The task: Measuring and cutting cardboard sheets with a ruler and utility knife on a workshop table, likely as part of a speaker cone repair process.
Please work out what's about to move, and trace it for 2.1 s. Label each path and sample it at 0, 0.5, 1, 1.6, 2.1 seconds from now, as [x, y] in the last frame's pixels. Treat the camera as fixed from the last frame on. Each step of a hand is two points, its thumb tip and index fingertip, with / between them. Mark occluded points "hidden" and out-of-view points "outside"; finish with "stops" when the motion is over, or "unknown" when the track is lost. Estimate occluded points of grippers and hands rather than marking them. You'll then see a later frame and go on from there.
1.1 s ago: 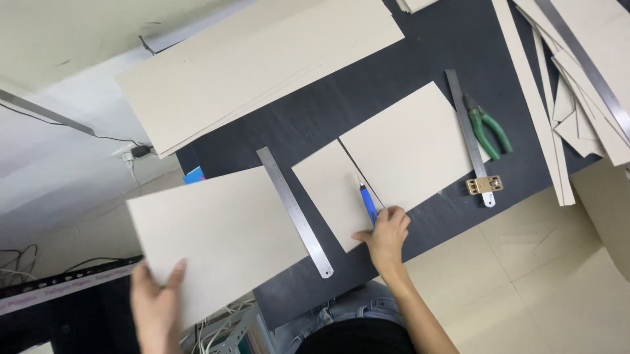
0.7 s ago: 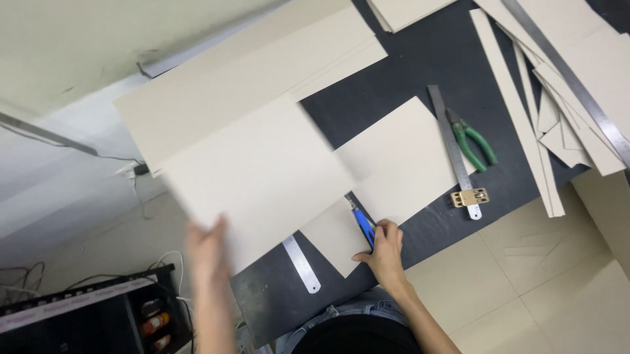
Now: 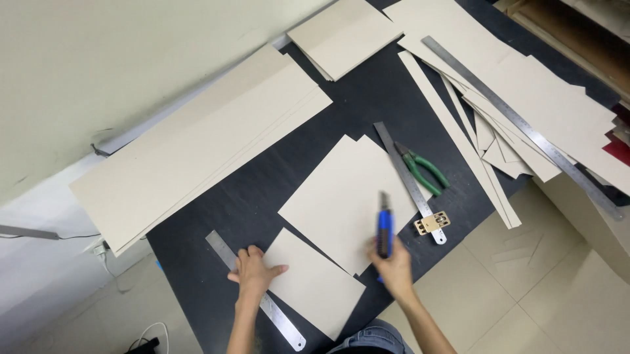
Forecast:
small cardboard offcut: [313, 282] [385, 194] hidden hidden hidden
blue utility knife: [385, 231] [432, 201] [409, 191] [285, 288] [306, 278]
plain steel ruler: [258, 293] [258, 293] [258, 293] [252, 283] [260, 315]
long cardboard sheet: [202, 149] [202, 149] [214, 131] [167, 181] [179, 184]
left hand: [287, 266]/[262, 256] [234, 210]/[232, 208] [126, 222]/[112, 236] [47, 311]/[35, 313] [93, 309]/[83, 307]
right hand: [369, 248]/[375, 241] [407, 223]/[415, 216] [387, 216]/[395, 211] [308, 305]/[297, 289] [321, 302]/[313, 293]

